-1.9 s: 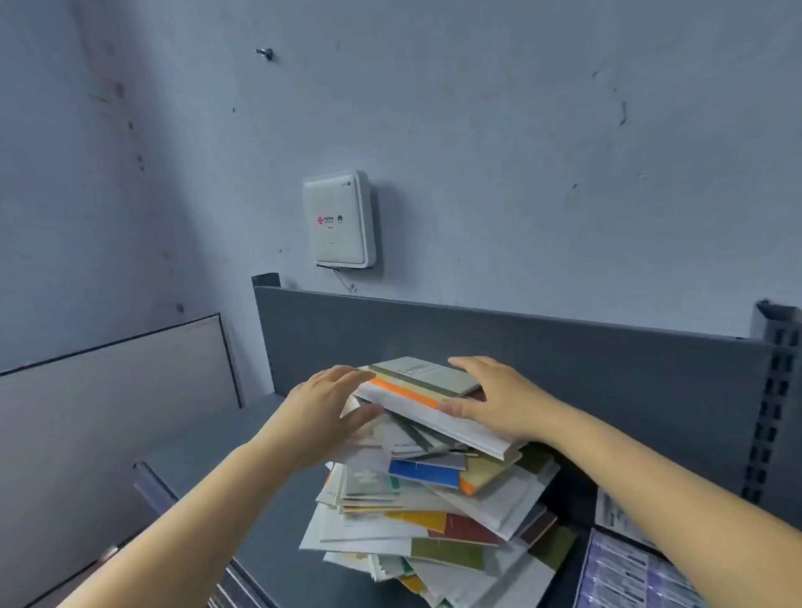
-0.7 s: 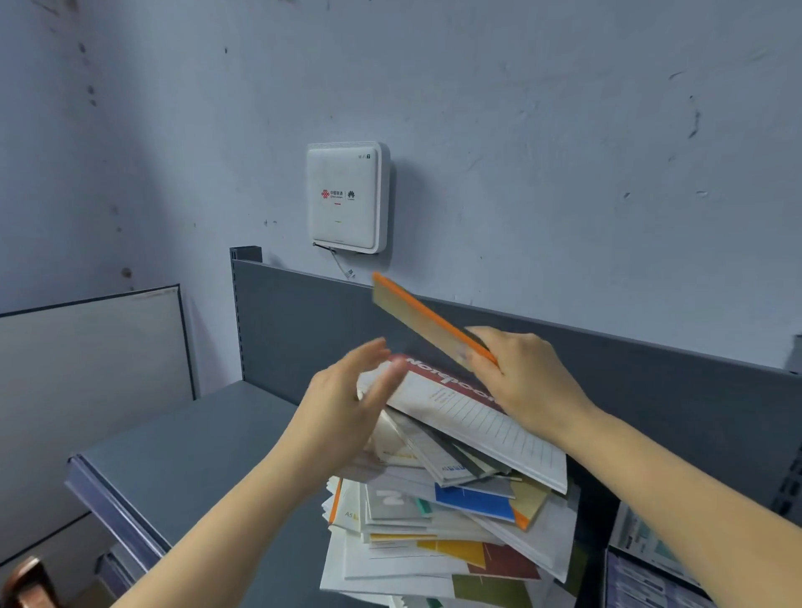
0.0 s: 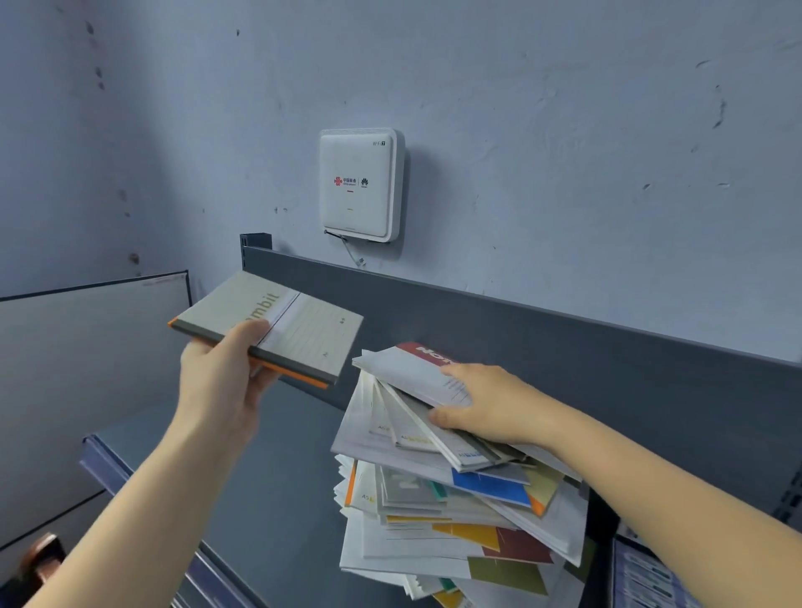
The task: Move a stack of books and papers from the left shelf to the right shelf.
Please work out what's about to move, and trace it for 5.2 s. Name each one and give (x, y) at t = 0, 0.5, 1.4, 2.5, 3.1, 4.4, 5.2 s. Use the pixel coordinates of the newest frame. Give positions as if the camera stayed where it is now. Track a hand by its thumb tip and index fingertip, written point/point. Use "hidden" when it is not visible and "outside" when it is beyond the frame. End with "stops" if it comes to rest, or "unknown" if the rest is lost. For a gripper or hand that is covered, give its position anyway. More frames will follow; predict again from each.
small grey and orange Gambit notebooks: (269, 328) (264, 342) (388, 354) hidden hidden hidden hidden
large red and white notebooks: (432, 382) (460, 368) (661, 320) hidden hidden hidden hidden
left hand: (266, 319)/(257, 301) (258, 329)/(253, 313) (386, 331)/(389, 313) unknown
right hand: (423, 409)/(432, 371) (454, 359)/(479, 385) (715, 286)/(760, 345) unknown

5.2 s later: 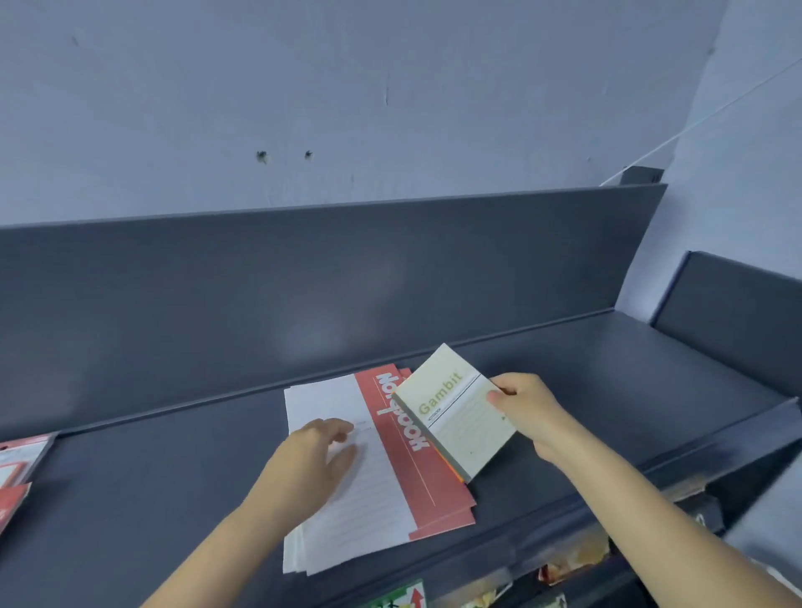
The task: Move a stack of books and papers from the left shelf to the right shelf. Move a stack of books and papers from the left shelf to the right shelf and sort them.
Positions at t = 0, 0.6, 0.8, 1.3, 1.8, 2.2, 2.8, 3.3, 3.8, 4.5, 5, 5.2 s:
small grey and orange Gambit notebooks: (456, 411) (483, 383) (480, 383) (477, 389) stops
left hand: (353, 439)/(353, 420) (342, 466)/(341, 471) (340, 466)/(337, 471) outside unknown
right hand: (493, 397)/(480, 405) (532, 389)/(529, 383) (504, 367)/(493, 359) (293, 383)/(294, 358) outside unknown

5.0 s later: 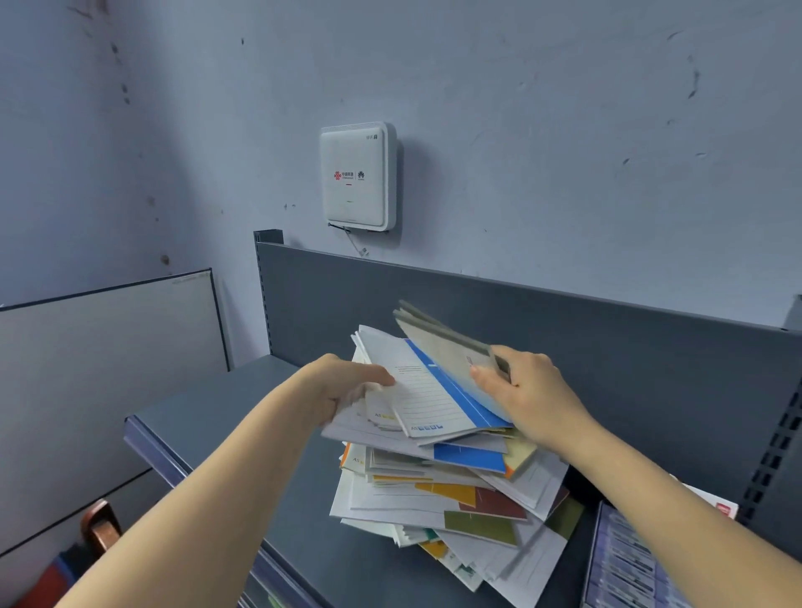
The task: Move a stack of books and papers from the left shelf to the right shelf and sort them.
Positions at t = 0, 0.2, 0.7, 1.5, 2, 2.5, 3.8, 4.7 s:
small grey Gambit notebooks: (451, 347) (490, 324) (499, 322) (796, 428) hidden hidden hidden hidden
medium blue and white notebooks: (429, 386) (413, 389) (339, 368) (528, 397) outside hidden hidden hidden
large olive and blue striped white notebooks: (426, 445) (400, 453) (328, 445) (504, 514) outside hidden hidden hidden
left hand: (399, 381)/(369, 388) (372, 395)/(367, 394) (301, 382)/(303, 369) (479, 397)/(481, 366) outside unknown
right hand: (467, 360)/(474, 384) (511, 325)/(503, 331) (518, 328)/(515, 319) outside unknown

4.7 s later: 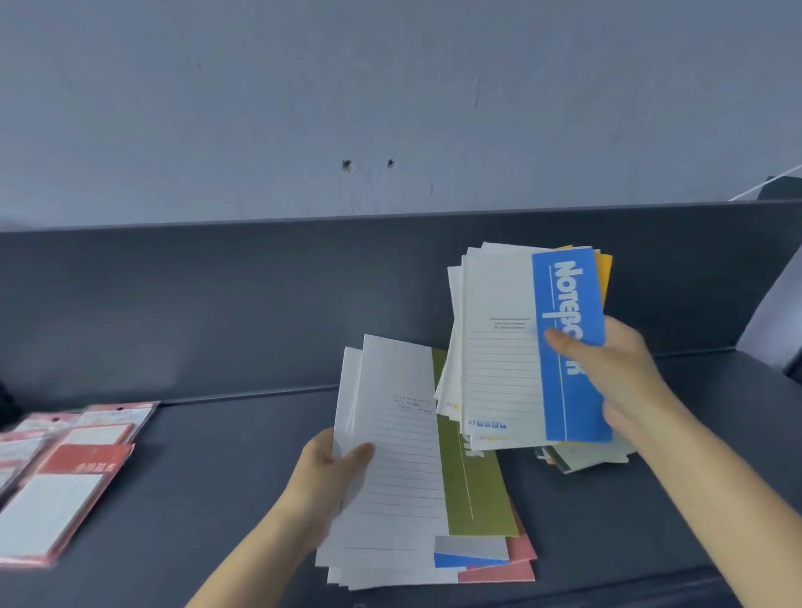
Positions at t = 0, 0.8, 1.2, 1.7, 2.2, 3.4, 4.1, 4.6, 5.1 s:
medium blue and white notebooks: (533, 347) (640, 397) (760, 426) (710, 435) (697, 422) hidden hidden hidden hidden
large olive and blue striped white notebooks: (416, 451) (417, 476) (417, 476) (417, 476) (417, 476) hidden hidden hidden hidden
left hand: (369, 451)/(377, 443) (463, 443)/(474, 425) (465, 439)/(457, 445) (463, 436)/(460, 439) (358, 447)/(375, 427) outside outside outside outside
right hand: (546, 329)/(549, 319) (649, 375)/(655, 368) (742, 397)/(746, 393) (713, 405)/(700, 375) (533, 367)/(515, 357) outside outside outside outside

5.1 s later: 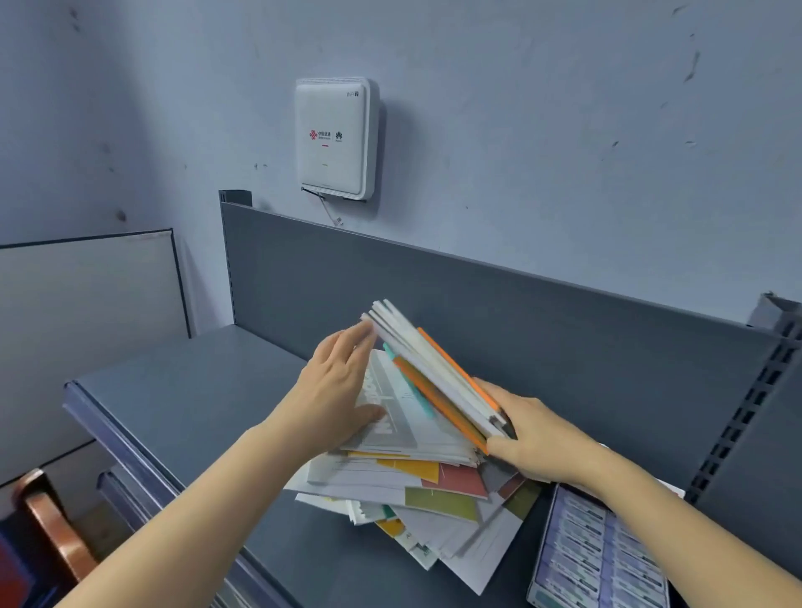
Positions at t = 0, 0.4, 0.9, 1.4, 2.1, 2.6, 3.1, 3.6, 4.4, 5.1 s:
small yellow and green Gambit notebooks: (461, 374) (479, 376) (489, 370) (371, 393) (382, 363) (389, 395) (378, 427) (377, 423) (412, 464) outside
medium blue and white notebooks: (426, 357) (437, 356) (443, 345) (326, 377) (350, 353) (339, 364) (340, 364) (341, 358) (352, 337) (468, 570)
large olive and white notebooks: (439, 382) (449, 381) (457, 375) (327, 404) (353, 376) (332, 406) (421, 521) (418, 523) (462, 601) outside
small yellow and teal notebooks: (436, 401) (445, 400) (446, 399) (317, 433) (357, 420) (336, 436) hidden hidden hidden hidden
left hand: (389, 400)/(375, 322) (413, 370)/(383, 343) (431, 383)/(433, 377) (287, 390)/(305, 398) (313, 387)/(284, 371) (295, 372)/(321, 387) (345, 403)/(330, 394) (347, 395)/(315, 382) (369, 427)/(360, 399) outside/(349, 548)
right hand: (484, 439)/(462, 372) (490, 419)/(470, 377) (491, 404)/(474, 366) (406, 441)/(376, 403) (421, 398)/(405, 375) (406, 485)/(395, 423) (412, 381)/(426, 360) (420, 389)/(459, 412) (468, 392)/(474, 360) outside

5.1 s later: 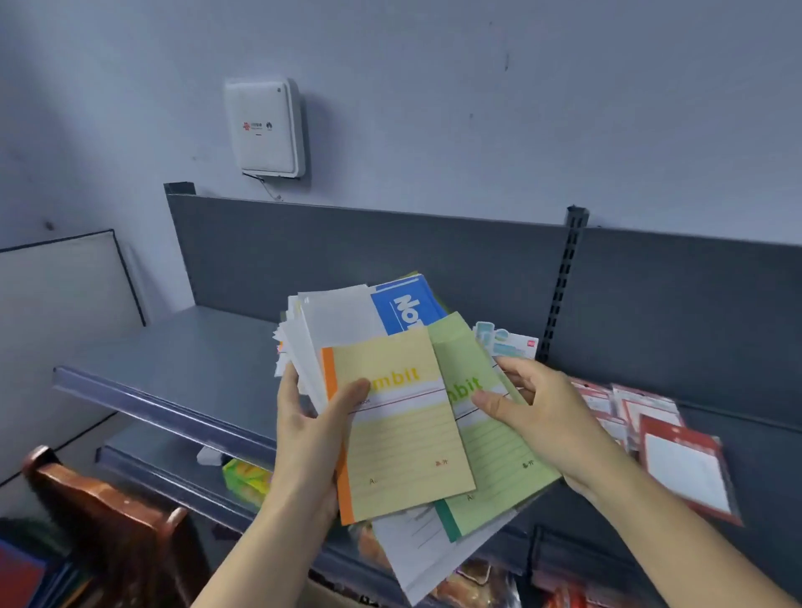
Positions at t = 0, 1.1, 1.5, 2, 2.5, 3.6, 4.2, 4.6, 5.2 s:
small yellow and green Gambit notebooks: (399, 424) hidden outside outside outside outside outside outside hidden
medium blue and white notebooks: (373, 322) outside outside outside outside outside outside outside outside
large olive and white notebooks: (420, 552) outside outside outside outside outside outside outside outside
left hand: (364, 377)/(319, 344) outside outside outside outside outside outside outside outside
right hand: (465, 390)/(471, 359) outside outside outside outside outside outside outside outside

